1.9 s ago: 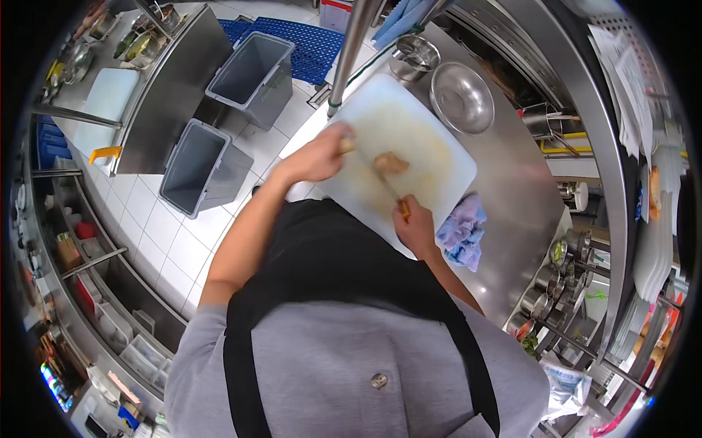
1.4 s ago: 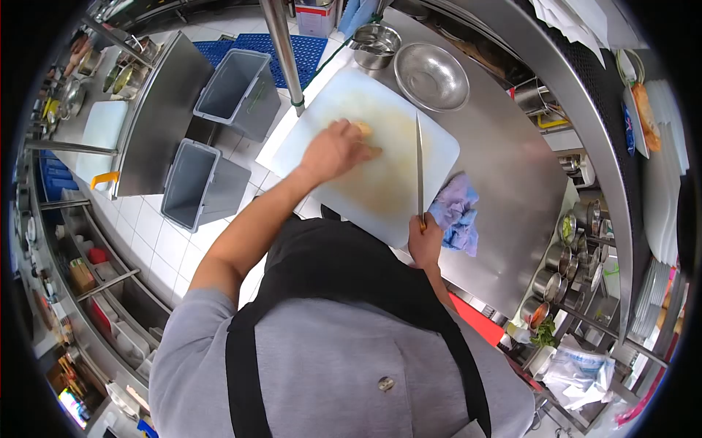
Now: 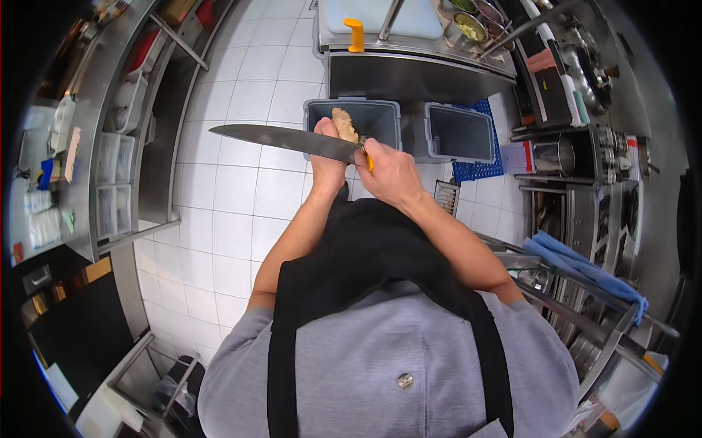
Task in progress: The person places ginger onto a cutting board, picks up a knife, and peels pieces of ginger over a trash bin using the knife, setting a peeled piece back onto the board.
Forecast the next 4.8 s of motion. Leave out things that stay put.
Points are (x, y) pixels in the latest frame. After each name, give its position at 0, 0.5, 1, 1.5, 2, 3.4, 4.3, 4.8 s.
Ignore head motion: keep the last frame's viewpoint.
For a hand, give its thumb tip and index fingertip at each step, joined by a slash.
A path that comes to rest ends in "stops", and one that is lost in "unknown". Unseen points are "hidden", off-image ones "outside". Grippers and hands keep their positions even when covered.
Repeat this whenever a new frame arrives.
large knife with yellow handle: (302, 141) (315, 154) (347, 156) (333, 137) (380, 112) (330, 142) (327, 133) (363, 105)
large ginger piece: (343, 125) (351, 125) (369, 130) (357, 126) (337, 129) (349, 118) (353, 117) (346, 128)
left hand: (325, 120)/(337, 128) (333, 123)/(342, 127) (352, 129)/(360, 142) (341, 127)/(350, 130) (324, 122)/(342, 123) (339, 120)/(350, 121) (342, 120)/(355, 125) (327, 119)/(346, 121)
right hand: (361, 155)/(371, 155) (370, 145)/(381, 146) (392, 143)/(402, 145) (377, 131)/(388, 132) (392, 143)/(394, 148) (372, 134)/(382, 134) (372, 129)/(379, 128) (388, 126)/(391, 127)

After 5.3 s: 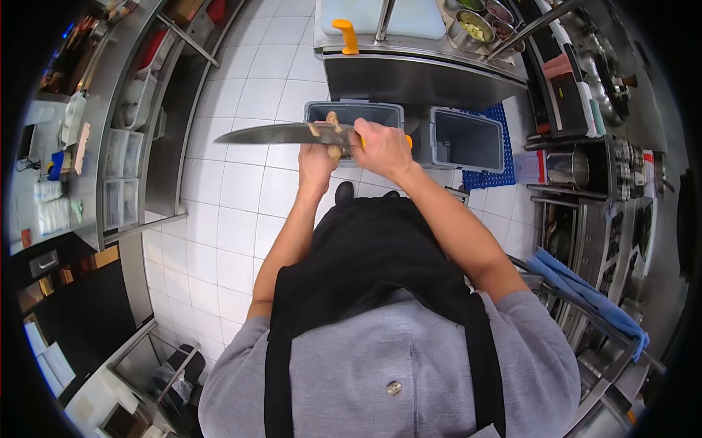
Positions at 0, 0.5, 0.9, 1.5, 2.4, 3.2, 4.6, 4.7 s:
large knife with yellow handle: (307, 134) (305, 128) (325, 133) (369, 130) (322, 147) (329, 147) (325, 122) (343, 111)
large ginger piece: (332, 134) (328, 140) (317, 142) (324, 145) (337, 131) (342, 131) (345, 142) (343, 139)
left hand: (322, 134)/(331, 129) (321, 133)/(328, 139) (326, 140)/(320, 138) (314, 131)/(332, 136) (324, 126)/(342, 136) (335, 127)/(342, 136) (330, 125)/(348, 130) (326, 126)/(340, 130)
right hand: (353, 134)/(362, 134) (354, 142)/(362, 140) (367, 147)/(372, 145) (394, 162)/(398, 161) (365, 148)/(371, 148) (371, 145)/(380, 146) (371, 136)/(379, 135) (378, 138)/(384, 136)

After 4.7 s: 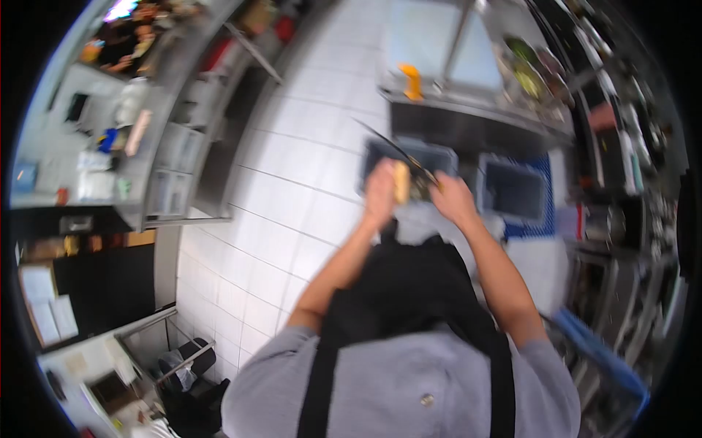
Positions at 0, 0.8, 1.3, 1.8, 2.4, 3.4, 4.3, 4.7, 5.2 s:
large knife with yellow handle: (404, 154) (434, 176) (441, 182) (480, 213) (310, 173) (172, 118) (163, 82) (171, 80) (168, 77)
large ginger piece: (401, 182) hidden hidden hidden hidden (177, 125) (166, 84) stops
left hand: (388, 168)/(399, 173) (421, 198)/(439, 169) (422, 195)/(437, 164) (398, 191)/(397, 183) (308, 163)/(313, 184) (167, 120)/(174, 120) (162, 80)/(168, 79) stops
right hand: (432, 185)/(438, 183) (458, 198)/(466, 192) (465, 200)/(474, 193) (490, 235)/(499, 237) (331, 183)/(345, 174) (197, 83)/(199, 72) (183, 43)/(187, 42) (172, 40)/(176, 38) (169, 45)/(170, 42)

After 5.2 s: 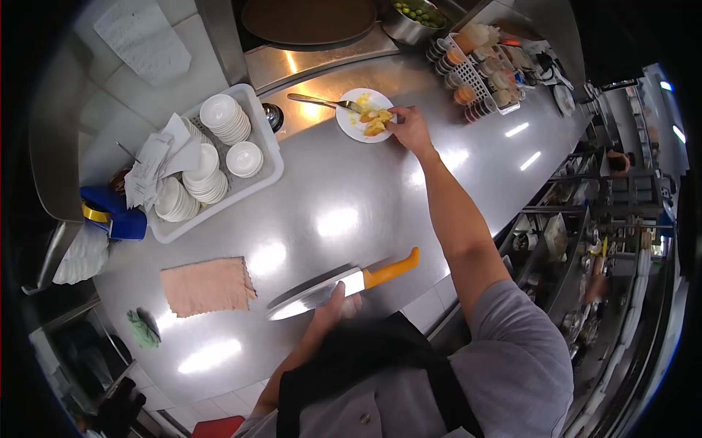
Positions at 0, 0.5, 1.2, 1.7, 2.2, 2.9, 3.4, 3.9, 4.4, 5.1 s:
large knife with yellow handle: (346, 283) (342, 281) (343, 309) (355, 420) outside outside outside outside outside outside
large ginger piece: (349, 308) (348, 308) (340, 329) (354, 428) outside outside outside outside outside outside
yellow morsel of food: (384, 115) (421, 134) hidden hidden hidden hidden hidden hidden hidden hidden
left hand: (340, 283)/(356, 294) (340, 280)/(355, 295) (335, 308)/(349, 315) (354, 419)/(363, 416) outside outside outside stops
right hand: (386, 125)/(389, 112) (420, 147)/(421, 129) unknown

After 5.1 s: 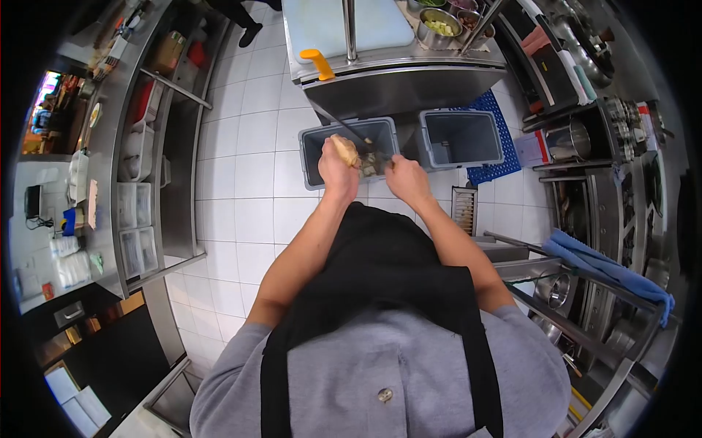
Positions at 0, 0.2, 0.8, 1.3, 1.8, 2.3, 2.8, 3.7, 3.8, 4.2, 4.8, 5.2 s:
large knife with yellow handle: (353, 134) (358, 144) (325, 166) (334, 162) (333, 142) (334, 152) (362, 131) (350, 132) (332, 152) (324, 165) (353, 132) (326, 161)
left hand: (326, 138)/(342, 138) (331, 139)/(348, 138) (333, 142)/(350, 143) (336, 144)/(351, 144) (336, 142)/(350, 143) (339, 139)/(357, 145) (334, 141)/(351, 144) (329, 140)/(345, 147) (334, 141)/(349, 148) (330, 142)/(342, 146) (331, 141)/(346, 145) (340, 144)/(348, 148)
right hand: (389, 163)/(397, 166) (387, 164)/(394, 168) (367, 169)/(376, 171) (375, 165)/(382, 168) (380, 162)/(386, 166) (374, 158)/(381, 161) (385, 161)/(389, 165) (383, 161)/(388, 166) (374, 163)/(381, 166) (366, 166)/(373, 168) (384, 161)/(388, 164) (367, 162)/(376, 166)

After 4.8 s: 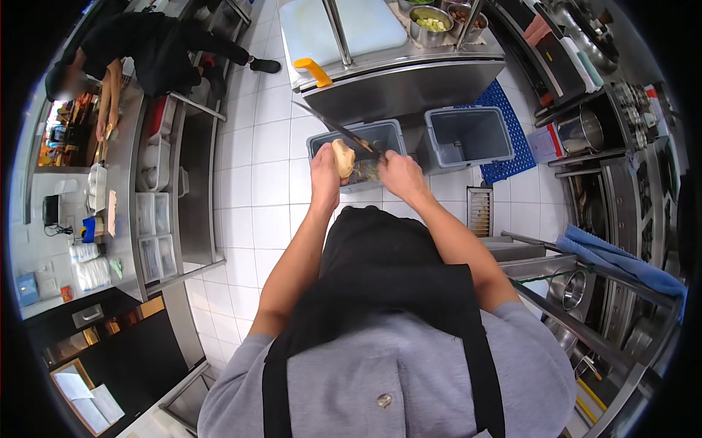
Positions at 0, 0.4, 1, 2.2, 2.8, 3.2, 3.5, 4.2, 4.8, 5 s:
large knife with yellow handle: (349, 135) (322, 164) (364, 132) (326, 164) (322, 168) (351, 132) (325, 163) (349, 137) (320, 167) (357, 134)
left hand: (326, 145)/(341, 148) (335, 147)/(344, 151) (333, 148)/(348, 152) (335, 151)/(343, 153) (338, 157)/(348, 156) (330, 152)/(346, 154) (342, 159)/(347, 155) (325, 148)/(344, 153) (318, 143)/(336, 147) (315, 140)/(334, 144)
right hand: (381, 161)/(387, 164) (362, 163)/(371, 166) (386, 157)/(391, 161) (364, 162)/(372, 164) (363, 166)/(371, 167) (384, 155)/(388, 157) (366, 163)/(374, 165) (380, 159)/(384, 164) (362, 162)/(371, 164) (383, 157)/(389, 161)

